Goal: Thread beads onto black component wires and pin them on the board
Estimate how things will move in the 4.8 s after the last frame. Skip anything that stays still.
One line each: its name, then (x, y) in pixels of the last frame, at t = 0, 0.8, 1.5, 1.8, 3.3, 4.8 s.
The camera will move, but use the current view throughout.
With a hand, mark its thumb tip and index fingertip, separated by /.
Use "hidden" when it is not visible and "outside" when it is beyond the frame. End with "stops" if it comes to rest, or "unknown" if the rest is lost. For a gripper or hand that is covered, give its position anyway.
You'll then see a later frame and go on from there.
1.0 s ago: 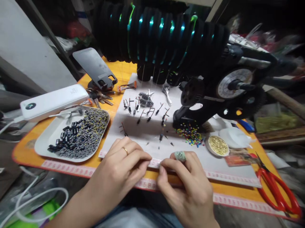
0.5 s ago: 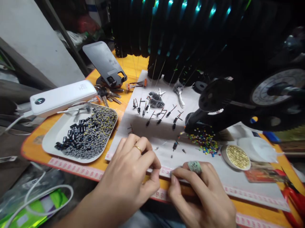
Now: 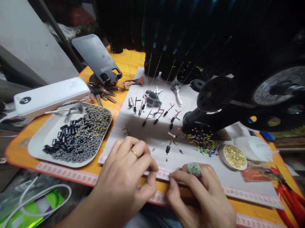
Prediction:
thin line with black cylindrical component: (168, 149) (184, 153) (181, 153) (181, 153) (191, 177) (186, 189)
left hand: (149, 166)/(153, 174) (149, 165)/(154, 173) (149, 164)/(153, 173) (149, 164)/(153, 172) outside (213, 224)/outside
right hand: (176, 177)/(172, 179) (186, 181)/(184, 183) unknown

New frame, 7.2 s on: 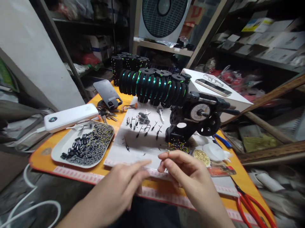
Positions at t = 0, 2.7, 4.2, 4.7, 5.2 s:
thin line with black cylindrical component: (168, 147) (144, 161) (155, 156) hidden hidden
left hand: (148, 170)/(153, 168) (125, 204)/(124, 206) (131, 225)/outside unknown
right hand: (162, 160)/(158, 161) (132, 215)/outside (155, 199)/(149, 201) (203, 156)/(201, 159) (185, 190)/(190, 188)

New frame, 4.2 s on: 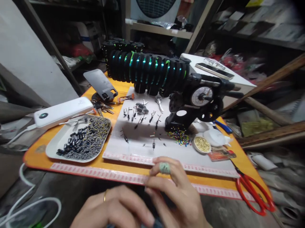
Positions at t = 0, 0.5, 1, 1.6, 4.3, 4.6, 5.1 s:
thin line with black cylindrical component: (154, 145) hidden hidden (144, 143) (145, 159) (147, 159) (153, 138)
small gold bead: hidden hidden (184, 179) (157, 197) (151, 207) hidden hidden
right hand: (156, 187)/(150, 190) (204, 142)/(201, 145) (186, 176)/(191, 174) (159, 198)/(169, 195) (157, 209)/(162, 202) (157, 197)/(162, 196) (165, 177)/(165, 176)

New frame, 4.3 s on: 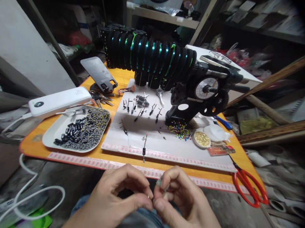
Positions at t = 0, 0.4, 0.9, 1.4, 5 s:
thin line with black cylindrical component: (144, 151) (147, 150) (153, 131) (156, 136) (148, 149)
left hand: (152, 201)/(147, 194) (150, 198)/(168, 210) (143, 167)/(148, 160) (163, 180)/(172, 188) (146, 198)/(158, 196)
right hand: (156, 198)/(160, 193) (156, 187)/(161, 187) (164, 168)/(164, 168) (202, 205)/(194, 173) (148, 194)/(150, 203)

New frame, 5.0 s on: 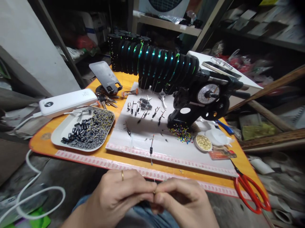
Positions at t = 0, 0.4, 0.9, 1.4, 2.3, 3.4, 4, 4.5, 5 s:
thin line with black cylindrical component: (151, 150) (151, 147) (151, 145) (156, 150) (145, 153) (143, 149) (145, 147) (148, 151) (143, 148)
left hand: (150, 197)/(161, 195) (141, 185)/(147, 202) (146, 177)/(148, 188) (149, 178)/(150, 188) (154, 176)/(159, 185) (151, 167)/(158, 171) (151, 163)/(152, 170) (153, 171)/(152, 178) (151, 171)/(157, 177)
right hand: (152, 193)/(153, 202) (153, 185)/(152, 198) (163, 183)/(159, 175) (169, 184)/(165, 185) (172, 180)/(178, 177) (164, 171)/(156, 173) (161, 172)/(156, 168) (159, 180)/(153, 181) (162, 171)/(155, 174)

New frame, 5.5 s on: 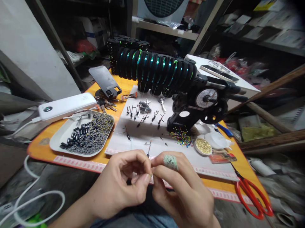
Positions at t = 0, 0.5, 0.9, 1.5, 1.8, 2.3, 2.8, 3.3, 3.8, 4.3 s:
thin line with black cylindrical component: (148, 155) (143, 152) (141, 152) (142, 151) (140, 153) (150, 155) (146, 152) (157, 146) (156, 139) (158, 140)
left hand: (149, 179)/(146, 180) (147, 173)/(146, 177) (142, 174)/(143, 179) (143, 175)/(150, 178) (148, 175)/(150, 179) (151, 179)/(152, 182) (151, 176)/(152, 178) (142, 168)/(151, 170) (144, 156)/(147, 160) (144, 156)/(148, 159)
right hand: (159, 171)/(150, 177) (157, 177)/(151, 174) (159, 173)/(158, 178) (159, 176)/(156, 183) (155, 176)/(151, 183) (155, 180)/(157, 186) (160, 180)/(154, 181) (162, 172)/(160, 177) (161, 163)/(159, 166) (164, 165)/(162, 167)

